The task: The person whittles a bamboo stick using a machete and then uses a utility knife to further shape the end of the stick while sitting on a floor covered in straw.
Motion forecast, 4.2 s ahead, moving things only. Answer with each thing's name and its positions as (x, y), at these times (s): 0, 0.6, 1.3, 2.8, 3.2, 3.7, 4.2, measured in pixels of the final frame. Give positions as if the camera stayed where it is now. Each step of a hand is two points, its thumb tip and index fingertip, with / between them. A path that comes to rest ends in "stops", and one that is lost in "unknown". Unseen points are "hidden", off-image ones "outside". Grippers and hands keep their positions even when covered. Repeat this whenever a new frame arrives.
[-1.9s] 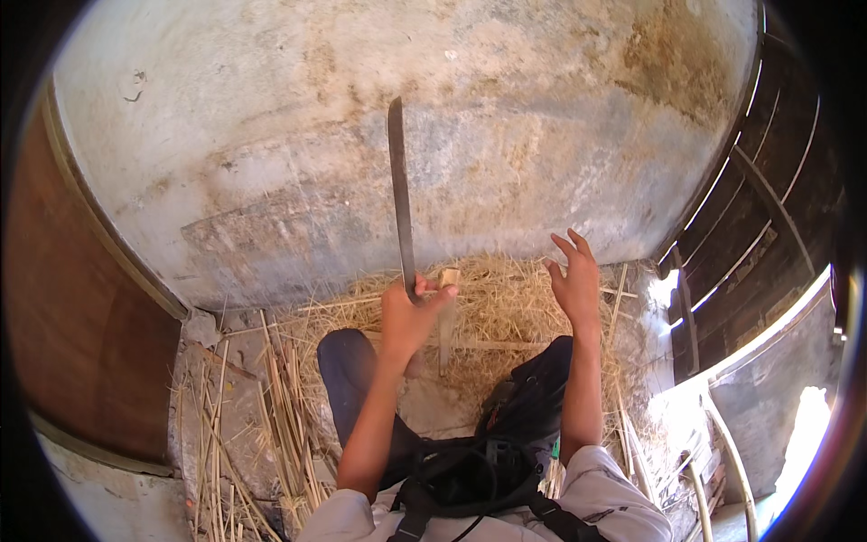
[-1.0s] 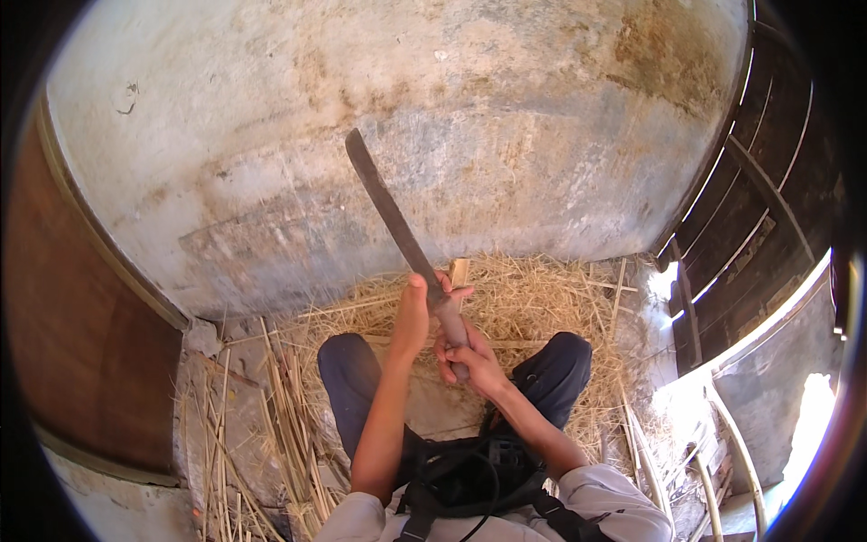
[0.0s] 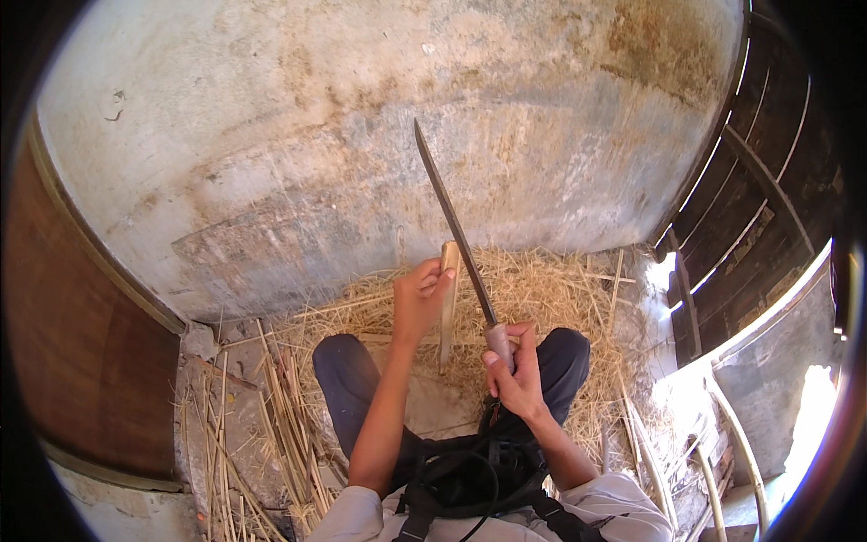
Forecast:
machete: (467, 260) (465, 267) (445, 263) (411, 297) (406, 306) (396, 320) (393, 318)
bamboo stick: (447, 304) (446, 303) (441, 305) (429, 323) stops
left hand: (451, 272)/(451, 265) (462, 287)/(452, 263) (461, 294)/(457, 313) (451, 310)/(453, 301) (452, 298)/(449, 312) (453, 301)/(447, 310) (447, 296)/(428, 321)
right hand: (487, 355)/(500, 335) (490, 353)/(492, 332) (492, 369)/(493, 371) (493, 421)/(499, 391) (492, 423)/(496, 392) (493, 430)/(498, 396) (493, 434)/(501, 405)

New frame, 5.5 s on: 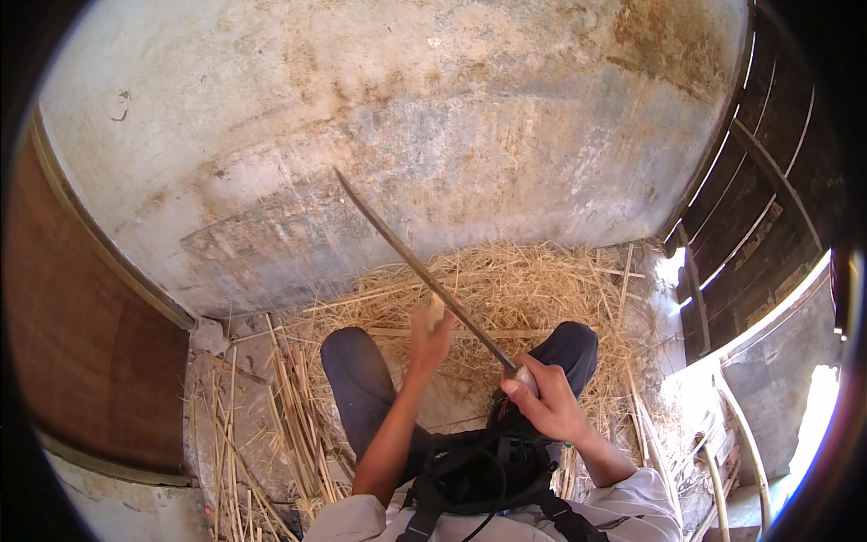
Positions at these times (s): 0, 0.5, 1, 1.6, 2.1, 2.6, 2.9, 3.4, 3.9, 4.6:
machete: (436, 287) (447, 265) (460, 254) (464, 265) (488, 263) (527, 202) (493, 238) (538, 162) (505, 215) (501, 209)
bamboo stick: (435, 313) (444, 303) (449, 299) (442, 315) (456, 312) (478, 259) (463, 291) (463, 221) (454, 239) (467, 218)
left hand: (453, 301)/(454, 313) (459, 297)/(458, 319) (467, 298)/(458, 326) (452, 356)/(449, 355) (441, 390)/(426, 352) (424, 364)/(403, 329) (442, 365)/(424, 325) (383, 358)/(371, 340) (363, 351)/(353, 340) (361, 352)/(349, 342)
right hand: (505, 385)/(511, 380) (515, 373)/(524, 361) (515, 366)/(527, 371) (533, 330)/(527, 356) (539, 316)/(536, 343) (598, 259)/(570, 293) (562, 287)/(546, 318) (588, 253)/(571, 268) (561, 253)/(557, 284) (553, 251)/(555, 275)

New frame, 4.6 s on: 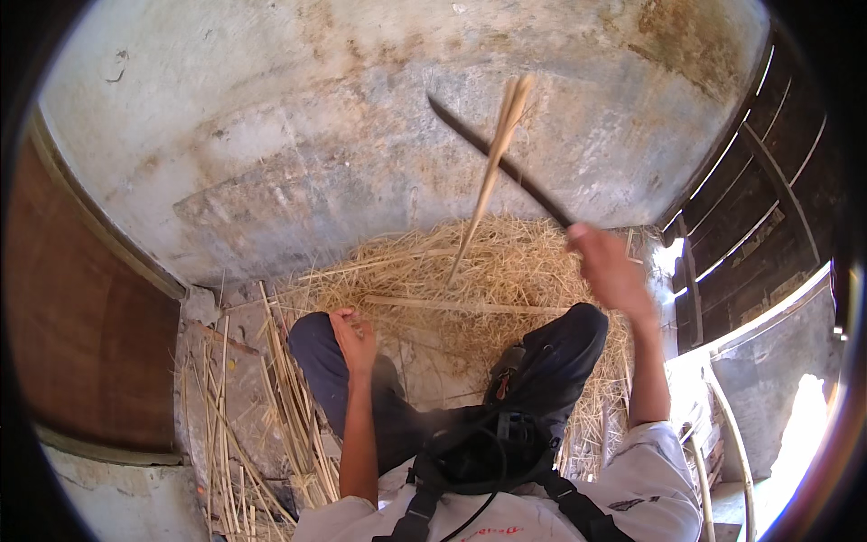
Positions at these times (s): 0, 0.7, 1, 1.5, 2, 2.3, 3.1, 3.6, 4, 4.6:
machete: (522, 180) (499, 235) (473, 225) (511, 185) (507, 194) (471, 261) (463, 264) (456, 292) (452, 238) (445, 311)
bamboo stick: (486, 187) (474, 222) (457, 215) (486, 163) (489, 197) (462, 258) (452, 232) (457, 255) (461, 180) (428, 261)
left hand: (362, 323)/(350, 312) (374, 318)/(362, 308) (368, 321)/(354, 312) (368, 321)/(354, 310) (363, 325)/(348, 315) (376, 317)/(362, 309) (354, 322)/(347, 318) (359, 318)/(353, 316) (355, 321)/(348, 318) (453, 259)/(433, 234)
right hand: (574, 227)/(571, 251) (520, 247)/(527, 260) (497, 252)/(502, 269) (563, 221)/(565, 246) (534, 227)/(530, 246) (496, 289)/(502, 292) (492, 308)/(497, 308) (477, 325)/(485, 327) (485, 285)/(490, 292) (458, 327)/(468, 334)

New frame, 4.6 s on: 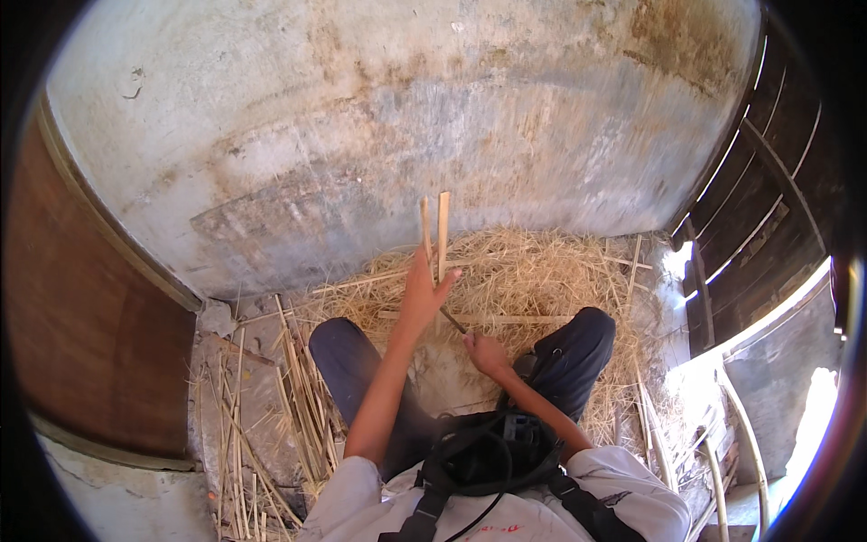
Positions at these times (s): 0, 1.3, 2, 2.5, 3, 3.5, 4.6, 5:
machete: (452, 320) (459, 305) (582, 210) (607, 354) (584, 390) (590, 396) stops
bamboo stick: (433, 271) (358, 251) (390, 247) (358, 286) (353, 299) (357, 311) (422, 308) (414, 300)
thin split bamboo strip: hidden (488, 202) (556, 232) (602, 256) stops
green utility knife: hidden hidden (583, 405) (583, 405) (583, 405) (572, 393) (551, 273) (550, 272)
left hand: (456, 267)/(436, 244) (350, 236)/(350, 232) (309, 233)/(307, 228) (260, 311)/(259, 305) (250, 336)/(251, 328) (247, 352)/(248, 342) (310, 333)/(302, 309) (309, 327)/(291, 284)
right hand: (465, 335)/(476, 342) (478, 329)/(489, 333) (597, 248)/(599, 259) (600, 381)/(608, 384) (581, 421)/(587, 420) (560, 413)/(571, 405) (544, 294)/(536, 272) (539, 285)/(541, 269)

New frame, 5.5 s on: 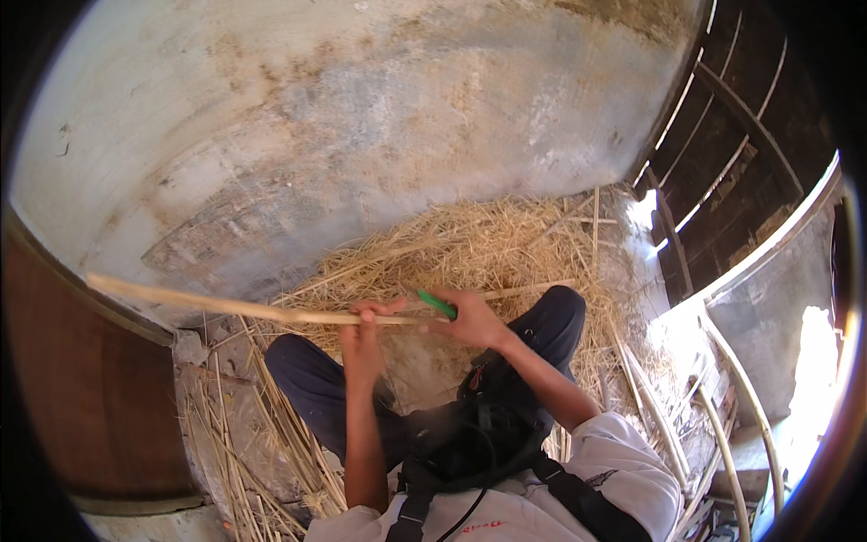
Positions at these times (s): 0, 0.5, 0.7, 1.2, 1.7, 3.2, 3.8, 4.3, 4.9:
machete: (569, 367) (569, 367) (565, 368) (557, 369) hidden (377, 178) (312, 234) (297, 262) (297, 258)
bamboo stick: (305, 316) (332, 228) (384, 215) (479, 173) (463, 182) (371, 240) (335, 290) stops
green utility knife: (435, 304) (556, 376) (548, 420) (548, 420) (548, 420) hidden hidden hidden hidden
left hand: (368, 311)/(377, 302) (370, 288)/(378, 289) (388, 291)/(401, 292) (433, 288)/(446, 287) (422, 288)/(434, 292) (365, 327)/(377, 344) (336, 287)/(349, 295) stops
right hand: (433, 320)/(436, 295) (560, 380)/(565, 383) (554, 390)/(566, 387) (558, 396)/(569, 396) (594, 354)/(586, 365) (430, 226)/(456, 223) (387, 260)/(390, 243) (372, 264)/(375, 253) (370, 248)/(370, 244)

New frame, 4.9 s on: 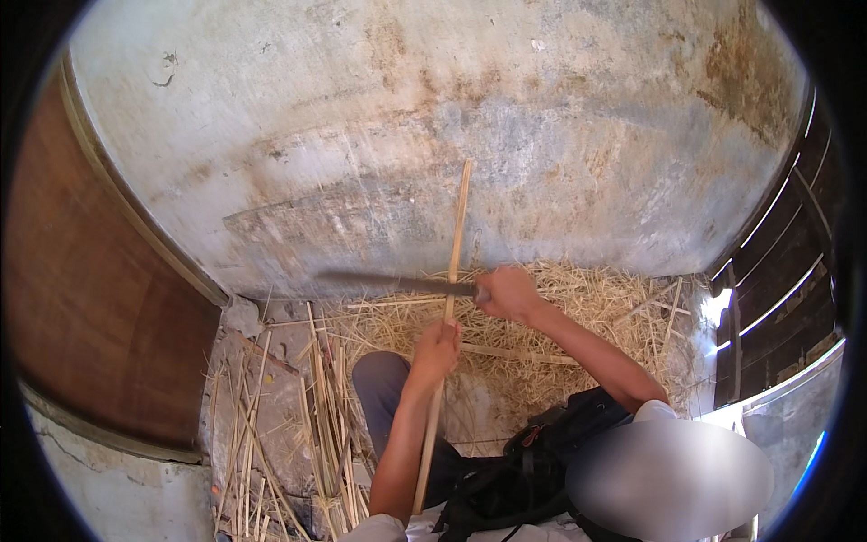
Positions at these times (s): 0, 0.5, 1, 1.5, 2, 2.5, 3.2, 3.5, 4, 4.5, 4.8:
machete: (420, 285) (432, 242) (427, 273) (418, 298) (418, 290) (444, 221) (521, 183) (459, 221) (434, 244) (423, 292) (427, 282)
bamboo stick: (447, 322) (452, 321) (451, 323) (448, 328) (445, 332) (452, 334) (473, 284) (468, 268) (466, 282) stops
left hand: (449, 320)/(459, 332) (454, 324)/(459, 332) (452, 324)/(458, 334) (451, 323)/(457, 331) (448, 324)/(455, 335) (455, 328)/(464, 337) (443, 381)/(457, 388) (432, 376)/(434, 381) (440, 387)/(444, 383) (441, 392)/(434, 381) (438, 391)/(428, 377)
right hand: (486, 291)/(485, 286) (488, 279)/(489, 276) (485, 292)/(488, 287) (483, 307)/(489, 305) (480, 306)/(484, 302) (482, 270)/(485, 267) (481, 238)/(475, 249) (492, 273)/(502, 272) (500, 284)/(498, 277) stops

